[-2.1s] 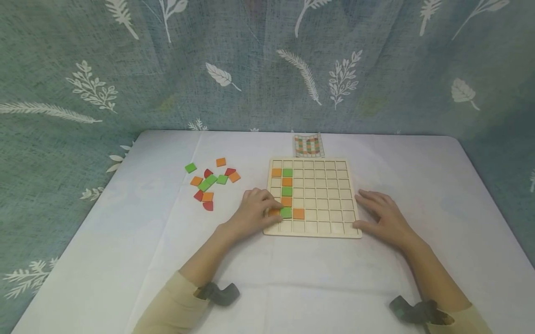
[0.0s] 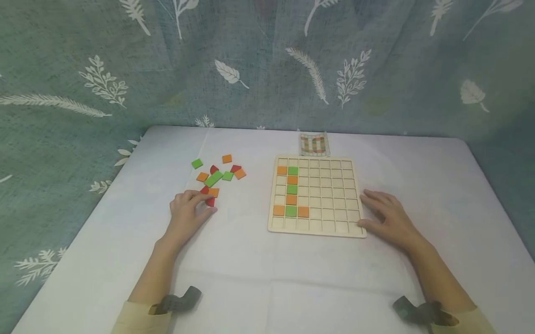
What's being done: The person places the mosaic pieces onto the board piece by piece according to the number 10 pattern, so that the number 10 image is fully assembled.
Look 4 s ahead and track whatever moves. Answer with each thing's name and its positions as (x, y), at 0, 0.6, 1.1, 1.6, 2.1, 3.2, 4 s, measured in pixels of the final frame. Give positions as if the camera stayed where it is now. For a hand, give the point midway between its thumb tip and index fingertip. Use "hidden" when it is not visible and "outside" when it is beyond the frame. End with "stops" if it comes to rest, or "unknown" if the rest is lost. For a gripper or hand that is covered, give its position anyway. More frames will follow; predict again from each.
red quarter-circle tile: (211, 202) (229, 213) (244, 221) (241, 219) (263, 210) (317, 213) (317, 212)
left hand: (205, 203) (222, 214) (239, 211) (237, 220) (258, 212) (311, 212) (286, 202)

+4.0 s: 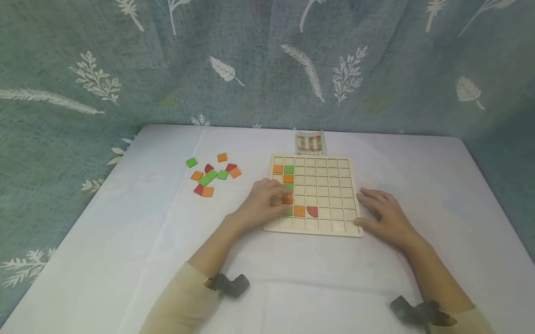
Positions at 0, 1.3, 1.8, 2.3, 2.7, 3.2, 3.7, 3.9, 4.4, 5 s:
orange square tile: (208, 192) (207, 192) (226, 193) (243, 192) (260, 194) (287, 201) (316, 210) (317, 209) (323, 212) (325, 213)
left hand: (282, 201) (203, 191) (220, 192) (238, 191) (254, 193) (280, 201) (309, 208) (313, 208) (319, 212) (307, 208)

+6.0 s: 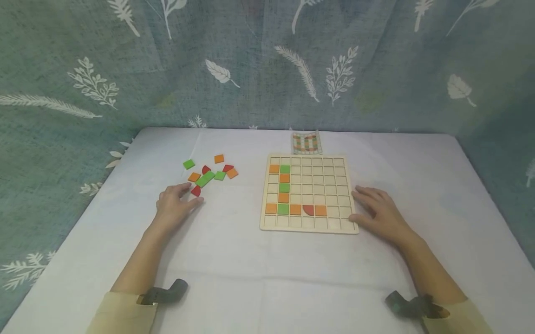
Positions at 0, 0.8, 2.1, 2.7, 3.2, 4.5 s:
red quarter-circle tile: (196, 191) (243, 195) (308, 200) (332, 208) stops
left hand: (188, 192) (235, 197) (301, 201) (324, 209) (323, 209) (249, 189)

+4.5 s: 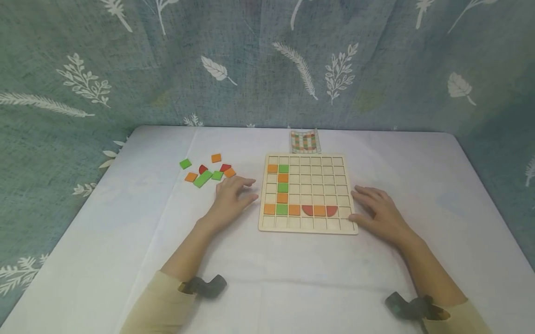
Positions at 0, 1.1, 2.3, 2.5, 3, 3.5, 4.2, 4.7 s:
green square tile: (200, 181) (199, 181) (217, 198) (217, 198) (234, 193) (263, 188) (298, 192) (306, 198)
left hand: (247, 189) (196, 175) (213, 197) (212, 198) (230, 193) (258, 188) (293, 192) (301, 199)

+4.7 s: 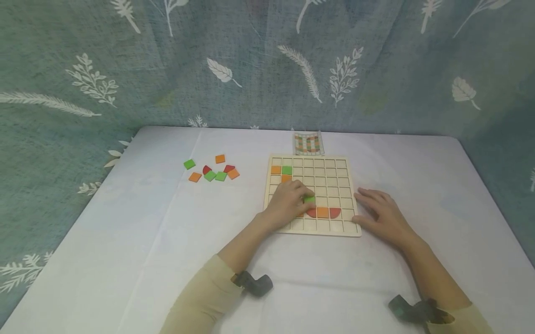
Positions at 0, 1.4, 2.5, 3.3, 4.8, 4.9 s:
orange square tile: (233, 173) (233, 173) (233, 173) (233, 174) (272, 174) (278, 177)
left hand: (305, 201) (291, 193) (269, 182) (227, 173) (263, 177) (270, 179)

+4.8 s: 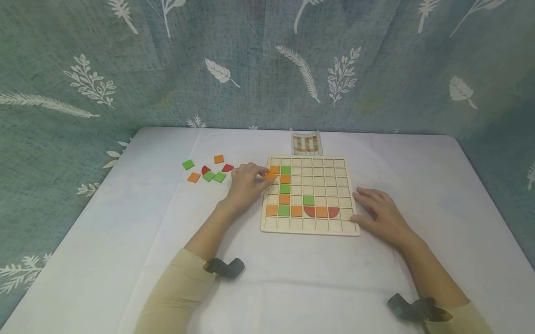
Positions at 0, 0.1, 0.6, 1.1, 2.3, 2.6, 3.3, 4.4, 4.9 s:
orange square tile: (271, 174) (277, 177) (303, 186) (309, 189) stops
green square tile: (209, 176) (209, 176) (209, 176) (209, 176) (209, 176) (209, 177) (208, 178) (272, 166) (303, 172)
left hand: (262, 177) (269, 179) (295, 186) (301, 189) (239, 176) (221, 173) (200, 178) (262, 167) (294, 172)

